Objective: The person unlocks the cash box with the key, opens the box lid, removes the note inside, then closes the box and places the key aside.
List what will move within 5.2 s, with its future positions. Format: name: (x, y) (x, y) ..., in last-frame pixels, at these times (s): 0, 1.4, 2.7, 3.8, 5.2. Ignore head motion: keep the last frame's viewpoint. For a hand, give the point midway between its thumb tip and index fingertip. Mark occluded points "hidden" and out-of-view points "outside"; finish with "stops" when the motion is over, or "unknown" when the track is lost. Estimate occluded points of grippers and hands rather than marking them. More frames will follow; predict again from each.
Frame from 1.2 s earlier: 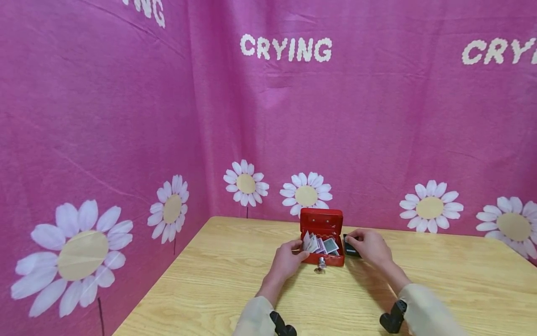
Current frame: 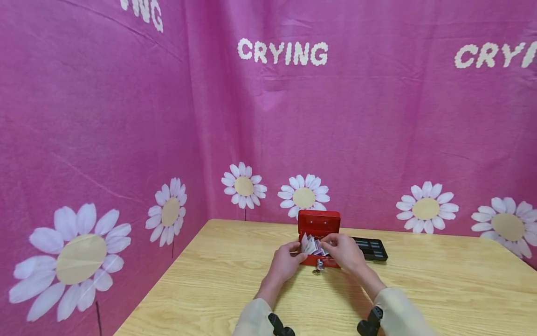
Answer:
white folded banknote: (308, 245) (306, 245) (311, 240) (329, 238) (348, 243)
right hand: (321, 240) (311, 242) (318, 239) (337, 239) (356, 241)

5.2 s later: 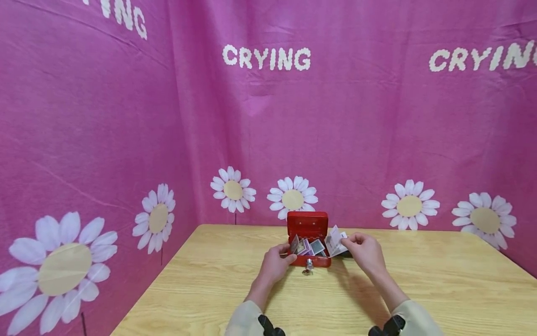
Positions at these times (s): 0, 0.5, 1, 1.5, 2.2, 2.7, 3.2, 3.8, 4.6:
white folded banknote: (336, 242) (339, 243) (339, 250) (339, 257) (342, 261) (345, 261) (346, 262) (341, 266) (341, 266)
right hand: (344, 239) (349, 241) (349, 248) (349, 255) (352, 264) (357, 265) (359, 265) (358, 257) (348, 253)

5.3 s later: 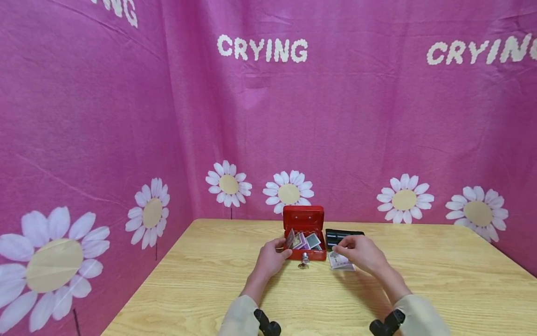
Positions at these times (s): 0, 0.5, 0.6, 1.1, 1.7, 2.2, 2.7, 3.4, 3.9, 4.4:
right hand: (336, 247) (331, 248) (330, 249) (323, 250) (317, 246) (312, 242) (305, 239) (299, 237) (297, 235) (294, 234)

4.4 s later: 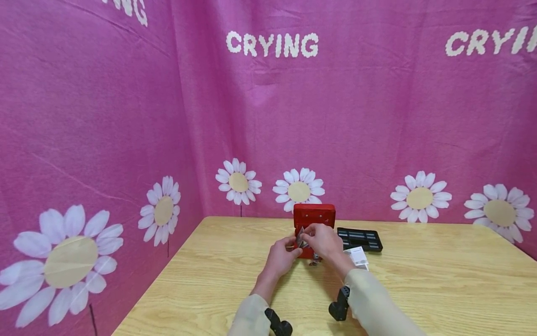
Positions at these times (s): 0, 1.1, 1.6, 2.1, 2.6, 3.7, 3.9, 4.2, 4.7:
brown folded banknote: (302, 238) (299, 238) (300, 237) (301, 237) (303, 237) (312, 234) (321, 236) (324, 234) (332, 234)
right hand: (305, 232) (304, 235) (304, 235) (305, 234) (311, 233) (324, 234) (331, 235) (335, 233) (343, 232)

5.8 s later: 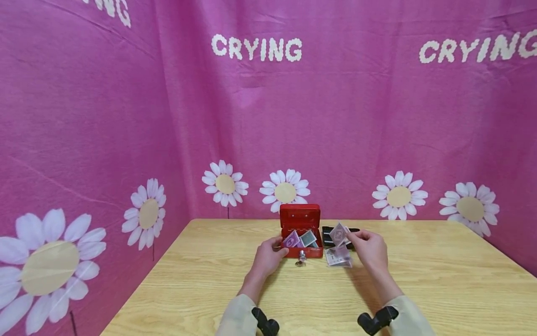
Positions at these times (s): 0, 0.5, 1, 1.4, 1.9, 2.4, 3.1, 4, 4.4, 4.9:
brown folded banknote: (340, 235) (349, 235) (355, 240) (357, 244) (358, 250) (359, 252) (361, 259) stops
right hand: (349, 233) (358, 232) (365, 237) (367, 240) (367, 244) (370, 247) (373, 245) (361, 236) (351, 234) (342, 232)

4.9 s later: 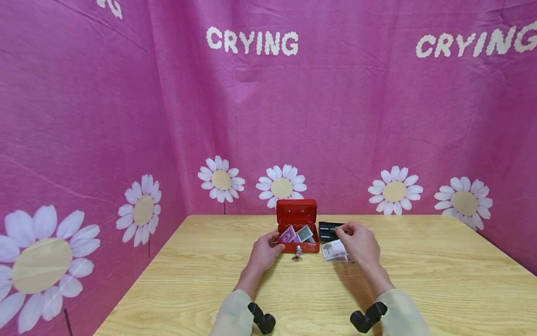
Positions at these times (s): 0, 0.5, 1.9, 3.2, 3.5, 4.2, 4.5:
right hand: (338, 227) (327, 230) (309, 228) (300, 230) stops

